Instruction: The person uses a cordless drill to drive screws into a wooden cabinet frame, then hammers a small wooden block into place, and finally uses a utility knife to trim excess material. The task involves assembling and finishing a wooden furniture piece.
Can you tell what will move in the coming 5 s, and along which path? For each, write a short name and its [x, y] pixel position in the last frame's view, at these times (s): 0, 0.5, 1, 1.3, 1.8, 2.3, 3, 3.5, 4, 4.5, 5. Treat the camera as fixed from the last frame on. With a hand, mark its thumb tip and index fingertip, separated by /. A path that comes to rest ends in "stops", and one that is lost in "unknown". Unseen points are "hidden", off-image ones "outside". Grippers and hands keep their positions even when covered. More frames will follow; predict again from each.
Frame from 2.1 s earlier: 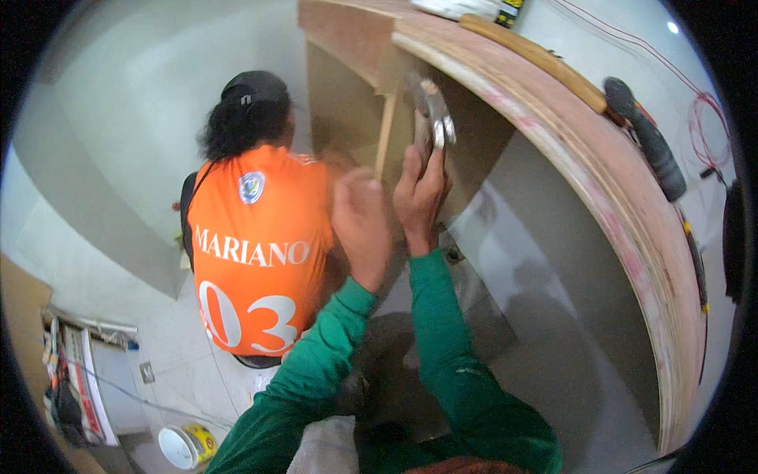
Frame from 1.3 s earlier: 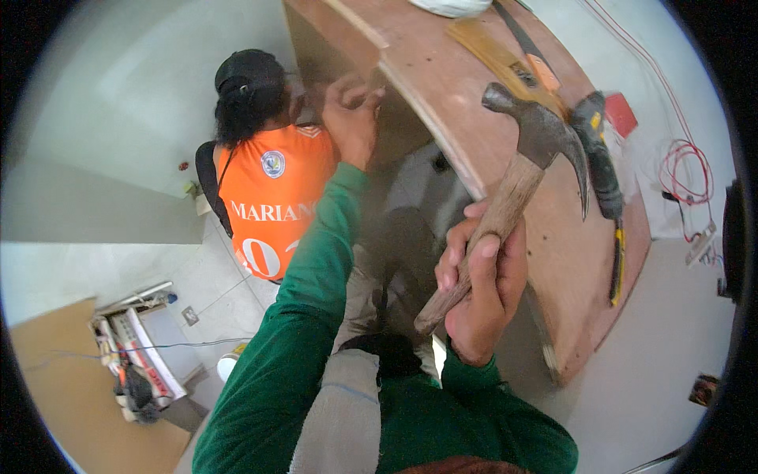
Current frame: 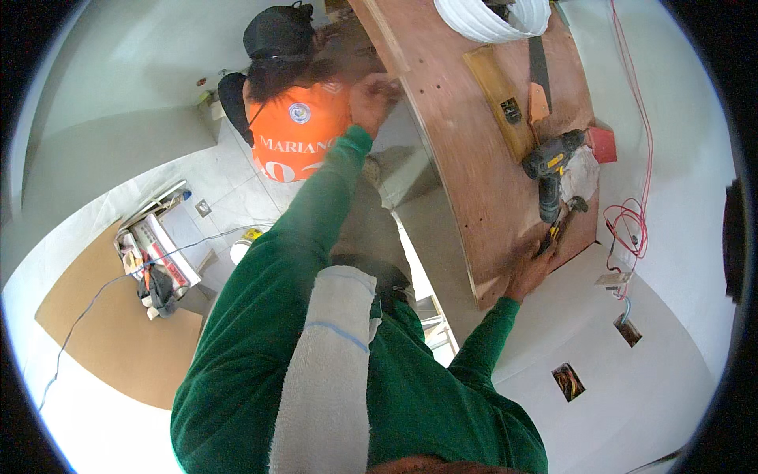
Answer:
claw hammer with wooden handle: [560, 228] [560, 247] stops
yellow and black utility knife: [551, 237] [546, 246] [436, 195] [385, 116] [396, 109] [400, 111] [407, 118] [403, 107] [407, 110] [405, 102] [405, 100]
right hand: [537, 240]/[556, 238] [540, 247]/[555, 246] [425, 198]/[449, 188] [382, 123]/[398, 118] [392, 113]/[410, 114] [395, 113]/[412, 112] [403, 124]/[405, 124] [397, 111]/[405, 106] [397, 113]/[406, 107] [380, 109]/[405, 95] [382, 109]/[409, 90]

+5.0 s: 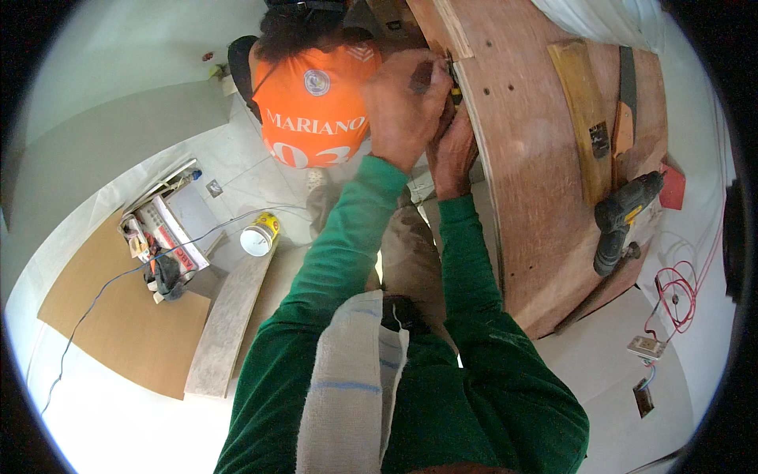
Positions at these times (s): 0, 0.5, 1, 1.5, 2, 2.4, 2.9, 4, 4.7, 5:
yellow and black utility knife: [455, 94] [464, 107] [462, 104] [467, 107] [463, 101] [465, 108] [458, 101] [457, 93] stops
left hand: [440, 67]/[433, 59] [444, 66]/[437, 61] [441, 69]/[437, 65] [440, 68]/[435, 64] [436, 57]/[429, 57] [435, 54]/[427, 56] [435, 56]/[426, 56] [434, 53]/[428, 53] [430, 49]/[425, 51] [440, 63]/[430, 53]
right hand: [422, 101]/[460, 79] [431, 105]/[467, 89] [422, 111]/[468, 85] [423, 117]/[465, 93] [440, 104]/[458, 89] [451, 110]/[461, 99] [434, 104]/[466, 83] [447, 98]/[464, 82] [451, 95]/[453, 84] [443, 91]/[456, 76]

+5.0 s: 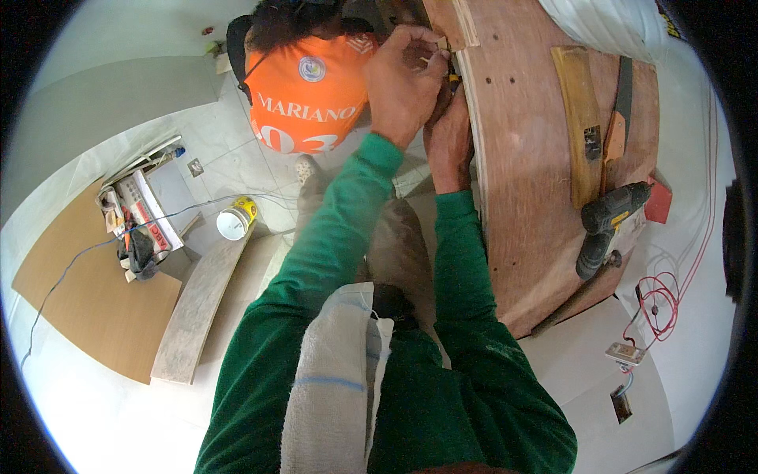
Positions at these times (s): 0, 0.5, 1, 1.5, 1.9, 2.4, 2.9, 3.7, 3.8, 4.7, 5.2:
yellow and black utility knife: [454, 79] [454, 89] [458, 88] [458, 91] [456, 83] [468, 99] [463, 99] [459, 87] [463, 93] [449, 80] [452, 87]
thin tan edge banding strip: [442, 44] [440, 41] [438, 38] [441, 39] [443, 42] [449, 43] [448, 43] [444, 41] [445, 39] [430, 32] [423, 34]
left hand: [441, 53]/[432, 43] [439, 49]/[430, 42] [431, 46]/[428, 40] [435, 47]/[430, 40] [441, 53]/[431, 34] [449, 59]/[440, 36] [446, 58]/[436, 39] [450, 61]/[428, 35] [448, 59]/[423, 35] [434, 47]/[407, 35] [425, 50]/[424, 49]
right hand: [440, 81]/[454, 69] [441, 93]/[455, 85] [444, 88]/[456, 84] [447, 91]/[460, 84] [444, 84]/[457, 78] [455, 99]/[464, 92] [452, 101]/[461, 103] [448, 90]/[458, 86] [451, 93]/[461, 90] [439, 83]/[451, 82] [441, 91]/[453, 82]

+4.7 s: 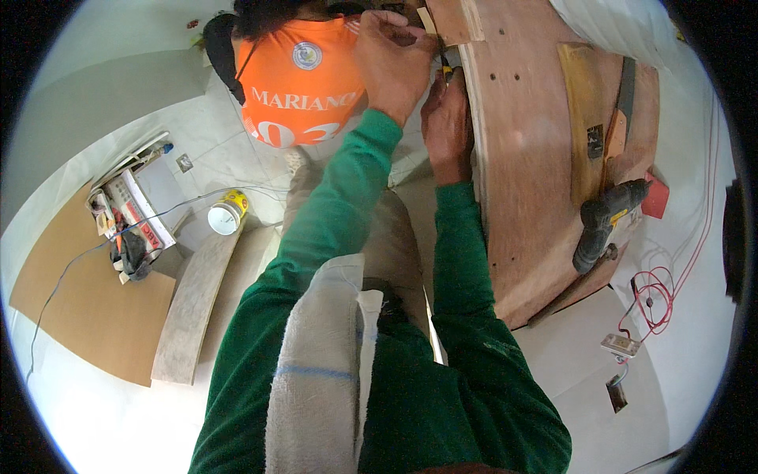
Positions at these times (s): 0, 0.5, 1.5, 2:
yellow and black utility knife: [447, 71] [449, 78] [447, 87] [438, 70]
thin tan edge banding strip: [428, 21] [420, 24] [429, 26] [407, 13]
left hand: [431, 37]/[403, 25] [421, 40]/[421, 40] [427, 41]/[422, 40] [409, 24]/[404, 23]
right hand: [436, 74]/[448, 73] [438, 83]/[449, 73] [437, 91]/[448, 90] [434, 79]/[444, 78]

